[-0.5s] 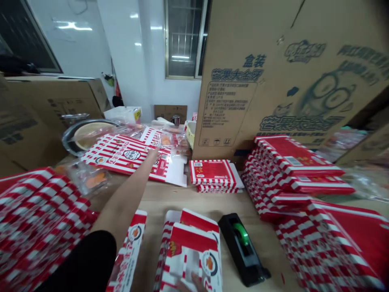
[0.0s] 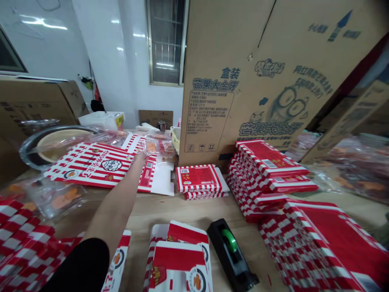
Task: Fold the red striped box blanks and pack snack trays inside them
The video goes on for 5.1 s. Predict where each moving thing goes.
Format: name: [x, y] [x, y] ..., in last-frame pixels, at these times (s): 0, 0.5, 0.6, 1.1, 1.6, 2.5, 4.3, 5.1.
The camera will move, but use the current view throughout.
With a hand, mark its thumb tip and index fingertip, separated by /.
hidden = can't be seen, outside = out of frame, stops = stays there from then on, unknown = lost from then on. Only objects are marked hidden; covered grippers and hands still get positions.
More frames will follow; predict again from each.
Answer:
red striped window box: [179, 272] [179, 272] [179, 272] [179, 272] outside outside outside outside
clear snack tray: [155, 148] [147, 193] [172, 261] [229, 182] [268, 230] [209, 244] hidden hidden
clear snack tray: hidden hidden hidden hidden hidden hidden [155, 156] [307, 226]
left hand: [148, 143]/[148, 143] [131, 141]/[136, 136] [145, 159]/[154, 154] [160, 178]/[159, 172] [176, 251]/[171, 247] outside [128, 149]/[125, 152] [177, 264]/[173, 262]

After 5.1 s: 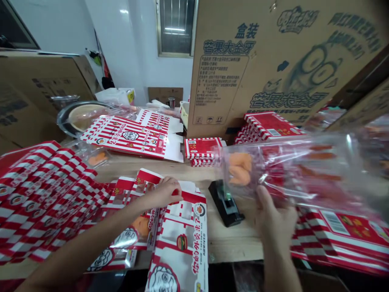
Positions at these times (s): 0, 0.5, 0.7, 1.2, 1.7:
red striped window box: [181, 242] [190, 250] [192, 255] [198, 263] [198, 266]
clear snack tray: [289, 172] [230, 176] [234, 181] [224, 189] [209, 197]
left hand: [183, 200]/[180, 199] [183, 198]/[181, 200] [181, 202]/[181, 202] [181, 205]/[182, 200] [189, 215]/[192, 212]
right hand: [259, 187]/[259, 187] [228, 186]/[226, 189] [228, 193]/[228, 195] [232, 211]/[224, 203] [225, 186]/[221, 170]

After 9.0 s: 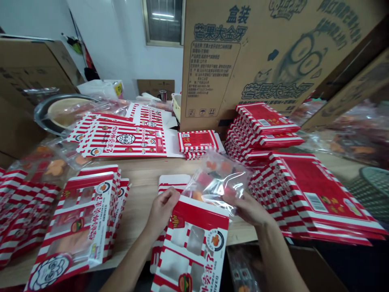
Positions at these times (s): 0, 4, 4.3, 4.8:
red striped window box: [193, 250] [79, 213] stops
stack of flat striped box blanks: [125, 139] outside [289, 274] [289, 274]
left hand: [179, 193]/[176, 203] outside [157, 159]/[164, 149] unknown

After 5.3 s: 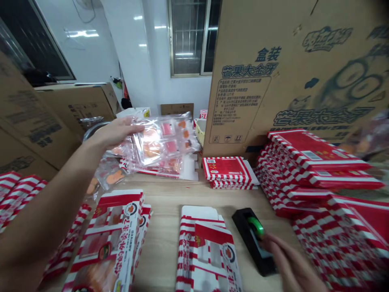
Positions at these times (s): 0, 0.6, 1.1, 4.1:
red striped window box: [214, 260] [214, 260] outside [99, 242]
clear snack tray: [159, 140] [312, 201] [240, 213] hidden
stack of red striped boxes: [229, 172] [229, 172] [229, 172] [231, 211]
left hand: [142, 128]/[143, 128] [201, 227]/[193, 213] [206, 237]/[204, 243] [184, 166]/[180, 164]
right hand: [269, 246]/[264, 233] [269, 234]/[267, 219] [254, 236]/[246, 232] [244, 189]/[236, 183]

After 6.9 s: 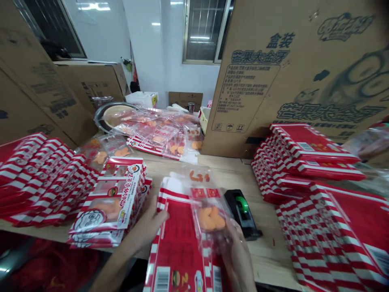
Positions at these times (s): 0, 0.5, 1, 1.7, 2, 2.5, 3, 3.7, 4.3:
stack of red striped boxes: [179, 243] [202, 227] [206, 232] [253, 273] stops
clear snack tray: [207, 207] [260, 197] [284, 210] [226, 165] [227, 167] [221, 183] [193, 271] [228, 161] [215, 167]
red striped window box: hidden hidden [197, 195] [191, 234] [201, 249] [199, 265] [195, 266] [231, 160] [217, 168]
left hand: [169, 213]/[169, 196] [186, 184]/[184, 180] [201, 166]/[202, 167] [186, 179]/[185, 181] [197, 196]/[195, 201] [189, 210]/[191, 217] [183, 206]/[183, 199] [180, 146]/[178, 146] [166, 135]/[164, 143]
right hand: [225, 220]/[228, 216] [260, 227]/[257, 216] [286, 227]/[282, 227] [227, 175]/[223, 173] [229, 179]/[225, 176] [240, 191]/[229, 180] [220, 226]/[216, 234] [257, 156]/[259, 161] [227, 158]/[227, 154]

